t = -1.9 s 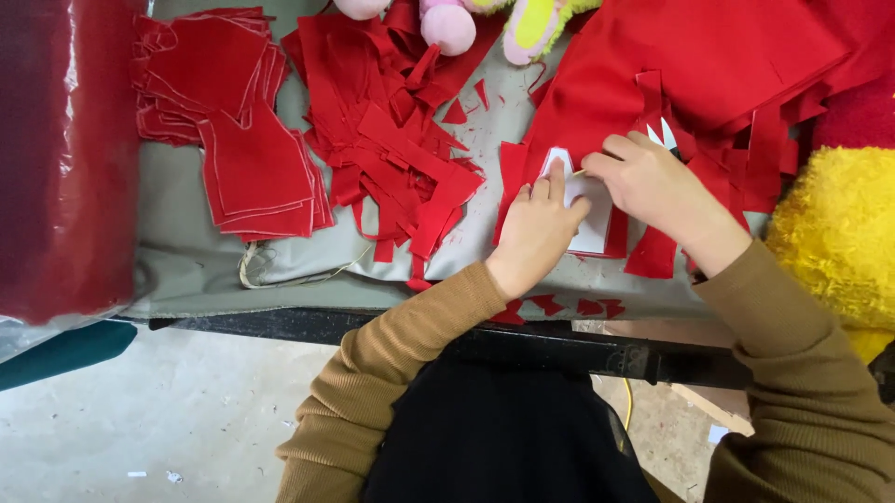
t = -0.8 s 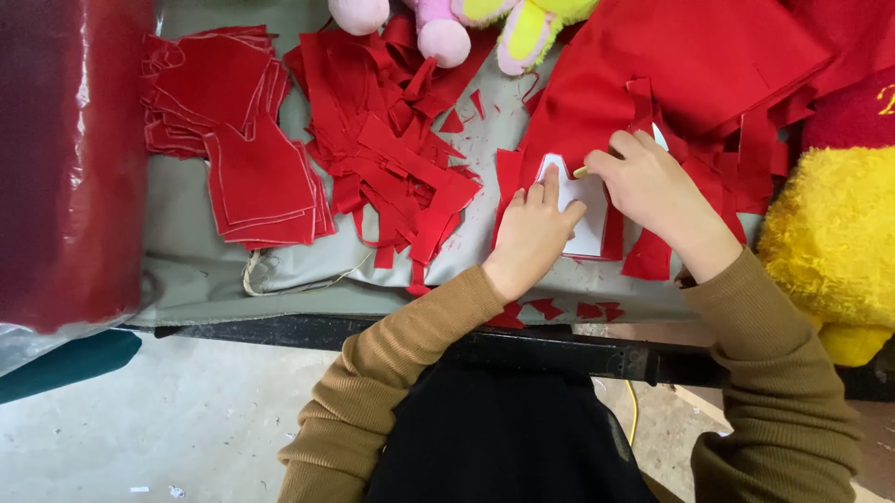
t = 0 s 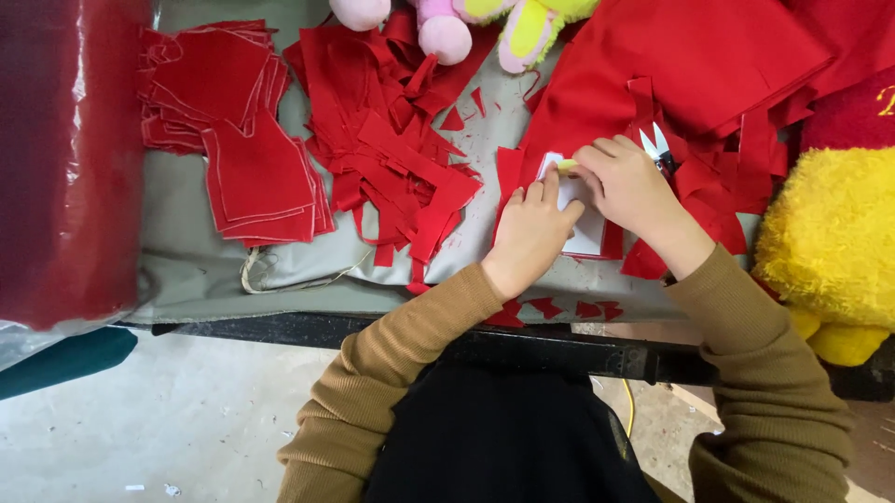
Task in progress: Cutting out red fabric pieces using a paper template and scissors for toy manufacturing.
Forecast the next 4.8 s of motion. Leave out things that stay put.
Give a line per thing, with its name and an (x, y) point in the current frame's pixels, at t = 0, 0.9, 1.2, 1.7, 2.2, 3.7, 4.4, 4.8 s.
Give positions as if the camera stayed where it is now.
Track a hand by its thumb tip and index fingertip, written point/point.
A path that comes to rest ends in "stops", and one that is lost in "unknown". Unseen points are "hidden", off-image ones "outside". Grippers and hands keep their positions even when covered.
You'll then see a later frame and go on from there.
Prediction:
white paper vest template: (575, 212) (568, 195) (514, 112) stops
yellow-green tailor's chalk: (566, 165) (666, 119) stops
black-handled thread snips: (661, 155) (670, 160) (672, 162) (767, 125) (649, 165) (610, 182) (664, 150) (674, 156)
red fabric sheet with chalk outline: (562, 183) (562, 183) (562, 183) (588, 207) (580, 208) (551, 82) (591, 115) (590, 114)
left hand: (569, 232)/(572, 209) (543, 179)/(525, 103) (470, 106)/(439, 79) (556, 200)/(502, 181) (545, 208)/(516, 176) (548, 121)/(534, 101) (608, 151)/(573, 127) (536, 116)/(542, 109)
right hand: (577, 166)/(582, 175) (649, 178)/(668, 172) (664, 181)/(680, 150) (729, 141)/(760, 112) (610, 200)/(635, 172) (585, 197)/(586, 175) (610, 171)/(621, 163) (619, 171)/(634, 169)

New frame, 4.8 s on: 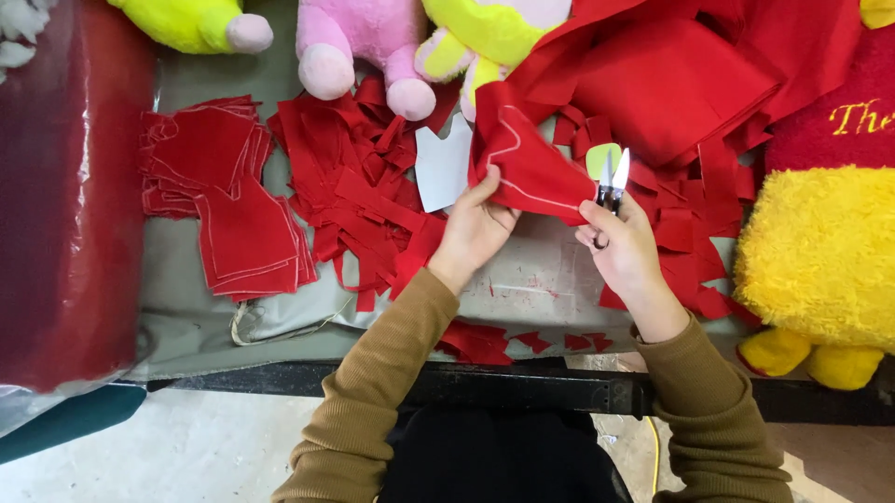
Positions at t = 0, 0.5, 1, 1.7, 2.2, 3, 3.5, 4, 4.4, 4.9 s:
black-handled thread snips: (610, 196) (601, 198) (558, 224) (547, 229) (553, 227) (554, 229) (553, 229) (562, 223) stops
red fabric sheet with chalk outline: (529, 162) (523, 163) (491, 144) (498, 151) (497, 150) (497, 149) (494, 149) (503, 156) stops
left hand: (494, 163)/(501, 155) (560, 186)/(543, 170) (520, 165)/(508, 155) (543, 181)/(521, 164) (540, 184)/(533, 180) (543, 187)/(534, 176) (537, 183)/(526, 173) (552, 199)/(542, 178) (556, 201)/(543, 177) (558, 201)/(549, 181)
right hand: (580, 207)/(595, 204) (579, 197)/(576, 196) (556, 221)/(548, 225) (546, 229)/(537, 224) (550, 227)/(541, 228) (551, 226)/(541, 229) (550, 226)/(542, 235) (558, 220)/(549, 223) (561, 217)/(554, 223) (562, 219)/(553, 210)

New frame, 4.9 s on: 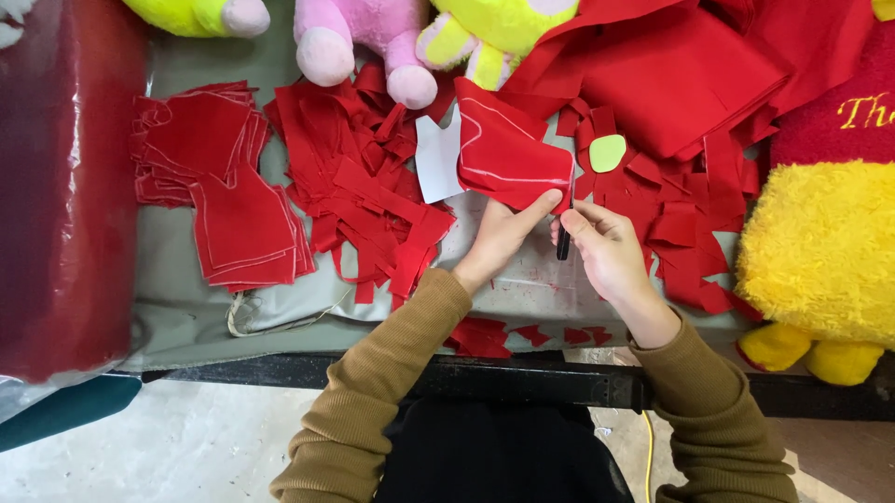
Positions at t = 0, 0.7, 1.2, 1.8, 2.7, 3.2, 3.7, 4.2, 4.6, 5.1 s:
black-handled thread snips: (566, 215) (568, 215) (566, 213) (566, 214) (568, 214) (572, 211) (593, 196) (609, 198) (611, 204) (632, 197)
red fabric sheet with chalk outline: (510, 148) (511, 150) (507, 147) (510, 148) (511, 150) (513, 150) (511, 145) (527, 157) (532, 161) (518, 156)
left hand: (562, 193)/(553, 173) (564, 196)/(552, 171) (560, 188)/(550, 174) (559, 190)/(550, 171) (563, 190)/(553, 174) (563, 192)/(552, 175) (527, 204)/(519, 193) (528, 215)/(524, 201) (557, 198)/(547, 170) (536, 182)/(520, 154)
right hand: (565, 212)/(556, 203) (564, 211)/(557, 203) (568, 212)/(557, 211) (560, 211)/(554, 208) (565, 212)/(558, 200) (570, 208)/(562, 200) (595, 193)/(576, 190) (578, 200)/(580, 204) (582, 202)/(582, 207) (609, 181)/(593, 198)

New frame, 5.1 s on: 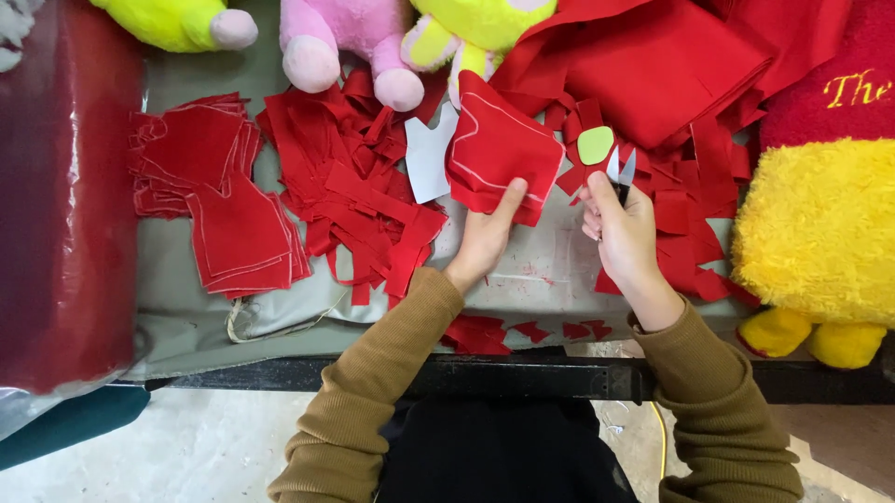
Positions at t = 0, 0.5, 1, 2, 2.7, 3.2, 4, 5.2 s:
black-handled thread snips: (618, 186) (603, 180) (549, 218) stops
red fabric sheet with chalk outline: (503, 151) (502, 144) (477, 142) (487, 164) (494, 169) (494, 169) (494, 168) (485, 168)
left hand: (522, 176)/(506, 149) (502, 188)/(487, 174) (483, 173)/(473, 160) (530, 188)/(491, 177) (531, 198)/(498, 179) (533, 196)/(501, 178) (531, 197)/(502, 178) (518, 193)/(494, 177)
right hand: (594, 171)/(580, 189) (600, 177)/(578, 171) (554, 214)/(528, 223) (555, 217)/(542, 232) (557, 216)/(548, 234) (555, 214)/(555, 236) stops

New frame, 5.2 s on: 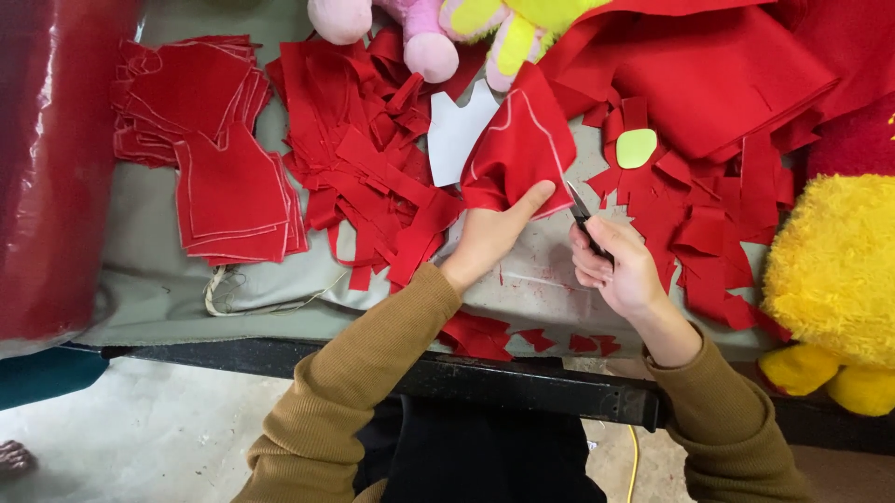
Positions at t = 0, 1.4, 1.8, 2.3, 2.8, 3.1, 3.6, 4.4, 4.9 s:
black-handled thread snips: (583, 218) (585, 213) (586, 210) (583, 211) (583, 206) (582, 204) (593, 205) (599, 204) (584, 216)
red fabric sheet with chalk outline: (522, 154) (536, 171) (539, 173) (537, 173) (536, 173) (538, 173) (546, 184) (549, 189) (525, 165)
left hand: (558, 186)/(526, 166) (574, 204)/(552, 179) (579, 203)/(554, 178) (578, 204)/(555, 181) (577, 205)/(557, 187) (577, 208)/(557, 187) (584, 223)/(567, 196) (589, 229)/(574, 205) (553, 192)/(537, 175)
right hand: (591, 218)/(578, 245) (588, 220)/(573, 235) (589, 219)/(580, 243) (588, 218)/(581, 243) (588, 217)/(582, 242) (590, 217)/(581, 240) (597, 213)/(591, 238) (601, 213)/(596, 242) (591, 216)/(565, 229)

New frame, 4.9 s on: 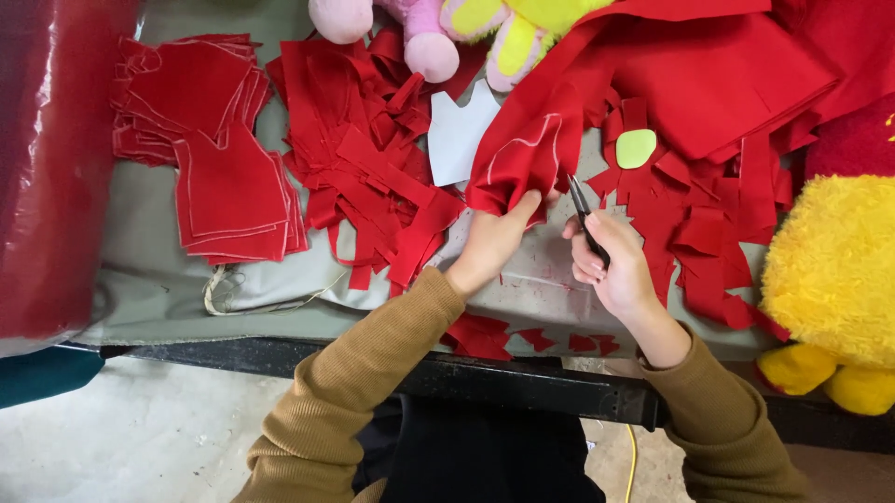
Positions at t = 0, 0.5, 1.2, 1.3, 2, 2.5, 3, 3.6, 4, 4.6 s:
red fabric sheet with chalk outline: (526, 165) (539, 178) (537, 181) (536, 181) (536, 183) (537, 184) (537, 183) (538, 184) stops
left hand: (554, 192)/(538, 175) (569, 204)/(550, 189) (576, 194)/(547, 174) (568, 195)/(541, 174) (570, 200)/(538, 175) (571, 201)/(540, 171) (573, 201)/(543, 176) (574, 202)/(544, 179) (582, 210)/(555, 181) (583, 208)/(561, 187)

